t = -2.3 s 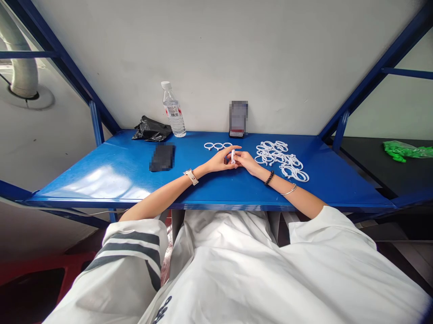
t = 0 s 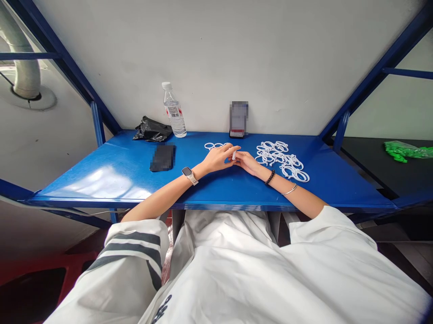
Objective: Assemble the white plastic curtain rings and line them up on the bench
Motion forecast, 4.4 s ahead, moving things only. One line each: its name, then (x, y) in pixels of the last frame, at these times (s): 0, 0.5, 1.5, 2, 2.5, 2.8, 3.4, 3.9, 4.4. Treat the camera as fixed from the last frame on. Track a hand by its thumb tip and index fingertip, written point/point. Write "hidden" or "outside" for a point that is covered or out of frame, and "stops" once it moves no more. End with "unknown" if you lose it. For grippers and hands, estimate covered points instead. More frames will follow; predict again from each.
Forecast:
left hand: (233, 160)/(239, 148) (231, 158)/(235, 144) (233, 157)/(233, 143) (232, 158)/(234, 142) (233, 158)/(233, 141) (233, 158)/(234, 141) (232, 158)/(234, 139) (232, 158)/(237, 141) (231, 158)/(236, 142)

